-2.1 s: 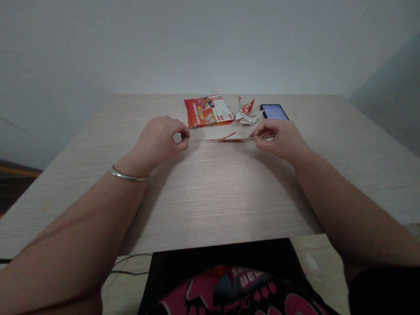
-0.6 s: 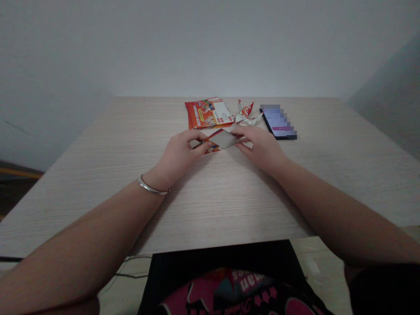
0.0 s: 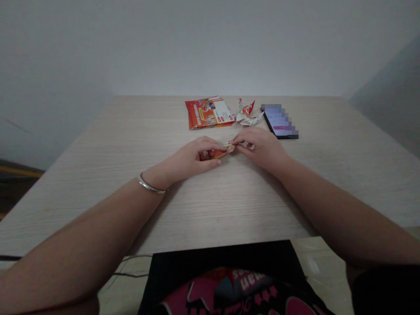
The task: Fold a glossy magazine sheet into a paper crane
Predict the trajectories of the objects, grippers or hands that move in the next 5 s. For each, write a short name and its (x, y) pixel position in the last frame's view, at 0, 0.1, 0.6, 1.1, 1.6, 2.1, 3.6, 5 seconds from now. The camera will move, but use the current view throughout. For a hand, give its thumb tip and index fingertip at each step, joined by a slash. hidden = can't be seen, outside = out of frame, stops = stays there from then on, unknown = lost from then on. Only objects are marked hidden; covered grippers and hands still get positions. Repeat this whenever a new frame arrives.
left hand: (221, 163)/(228, 152) (220, 165)/(228, 153) (215, 160)/(218, 160) (205, 151)/(208, 130) (208, 145)/(207, 112) (200, 145)/(199, 109) unknown
right hand: (235, 146)/(231, 148) (235, 147)/(231, 148) (235, 152)/(226, 144) (230, 159)/(224, 161) (233, 162)/(230, 166) (241, 169)/(231, 168) (231, 155)/(223, 158) (222, 148)/(227, 148)

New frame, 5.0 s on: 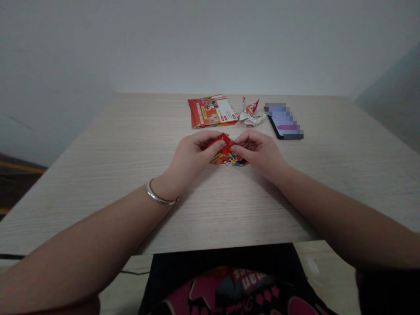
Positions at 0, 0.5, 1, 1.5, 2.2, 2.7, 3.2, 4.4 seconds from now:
red and blue glossy magazine sheet: (226, 153) (225, 154) (222, 151) (219, 147) (220, 150) (232, 152) (236, 155) (237, 153)
left hand: (224, 143)/(228, 142) (221, 142)/(226, 143) (216, 135)/(218, 135) (210, 129)/(212, 129) (211, 133)/(214, 133) (223, 143)/(222, 139) (223, 146)/(227, 140) (227, 150)/(222, 157)
right hand: (228, 149)/(233, 149) (228, 148)/(232, 150) (231, 150)/(228, 147) (232, 152)/(233, 155) (234, 151)/(227, 148) (237, 139)/(239, 143) (239, 136)/(241, 139) (242, 133)/(245, 135)

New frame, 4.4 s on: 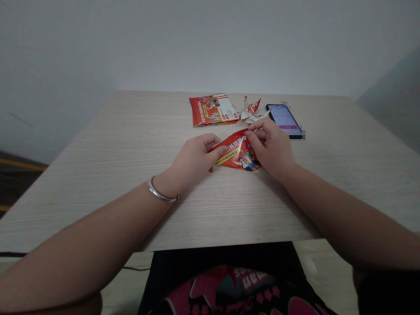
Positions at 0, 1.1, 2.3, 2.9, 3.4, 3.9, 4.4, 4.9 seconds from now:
red and blue glossy magazine sheet: (238, 152) (235, 147) (234, 152) (236, 153) (238, 151) (235, 157) (229, 159) (222, 153)
left hand: (228, 148)/(222, 156) (224, 150)/(220, 154) (225, 153)/(221, 159) (227, 154)/(221, 163) (226, 152)/(220, 161) (226, 152)/(226, 153) (224, 148)/(219, 156) (214, 142)/(211, 149)
right hand: (243, 132)/(246, 134) (237, 140)/(234, 143) (235, 139)/(236, 141) (235, 137)/(238, 143) (241, 132)/(243, 138) (235, 138)/(240, 143) (231, 144)/(231, 143) (233, 152)/(227, 151)

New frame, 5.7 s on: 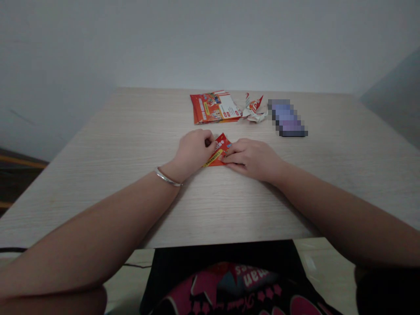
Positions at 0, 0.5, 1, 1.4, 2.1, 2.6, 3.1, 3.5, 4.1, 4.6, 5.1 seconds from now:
red and blue glossy magazine sheet: (220, 151) (219, 149) (222, 149) (224, 150) (223, 147) (231, 139) (228, 137) (229, 138) stops
left hand: (215, 142)/(212, 149) (213, 140)/(210, 143) (213, 140)/(210, 142) (214, 141)/(211, 143) (214, 137)/(211, 143) (223, 143)/(228, 134) (234, 166)/(231, 150) (212, 159)/(203, 154) (208, 142)/(210, 134) (224, 159)/(221, 154) (218, 150)/(221, 147)
right hand: (224, 165)/(222, 165) (228, 161)/(220, 164) (240, 161)/(232, 166) (257, 160)/(250, 166) (246, 156)/(234, 156) (241, 154)/(237, 154) (242, 153)/(237, 152) (244, 153)/(240, 157) (244, 153)/(238, 154) (251, 146)/(247, 148) (248, 146)/(244, 139)

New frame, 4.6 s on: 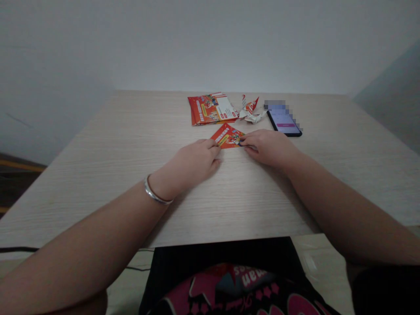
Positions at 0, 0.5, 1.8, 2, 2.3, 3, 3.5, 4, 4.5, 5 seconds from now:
left hand: (220, 159)/(217, 155) (215, 151)/(217, 148) (228, 144)/(221, 148) (226, 143)/(218, 148) (216, 138)/(212, 143) (204, 135)/(203, 138) (213, 141)/(214, 143) (217, 145)/(216, 149) (208, 142)/(206, 146) (204, 144)/(201, 146)
right hand: (246, 147)/(242, 148) (243, 147)/(239, 140) (233, 146)/(230, 146) (233, 146)/(232, 147) (241, 142)/(238, 144) (254, 139)/(251, 139) (240, 141)/(235, 142) (233, 149)/(227, 149) (245, 147)/(240, 148) (253, 145)/(247, 147)

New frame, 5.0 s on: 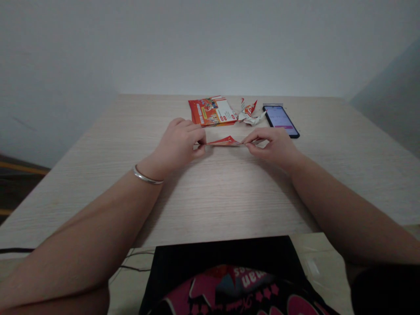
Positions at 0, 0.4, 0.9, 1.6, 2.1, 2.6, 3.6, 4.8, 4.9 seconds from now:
left hand: (202, 145)/(199, 147) (197, 144)/(197, 146) (205, 142)/(205, 139) (203, 139)/(200, 140) (212, 151)/(214, 143) (206, 147)/(212, 131) (220, 154)/(223, 150) (210, 147)/(212, 146) (208, 145)/(213, 136)
right hand: (248, 145)/(243, 147) (253, 143)/(248, 144) (250, 141)/(246, 143) (258, 133)/(256, 133) (239, 149)/(236, 137) (247, 141)/(240, 132) (241, 139)/(231, 130) (238, 143)/(238, 142) (241, 148)/(234, 144)

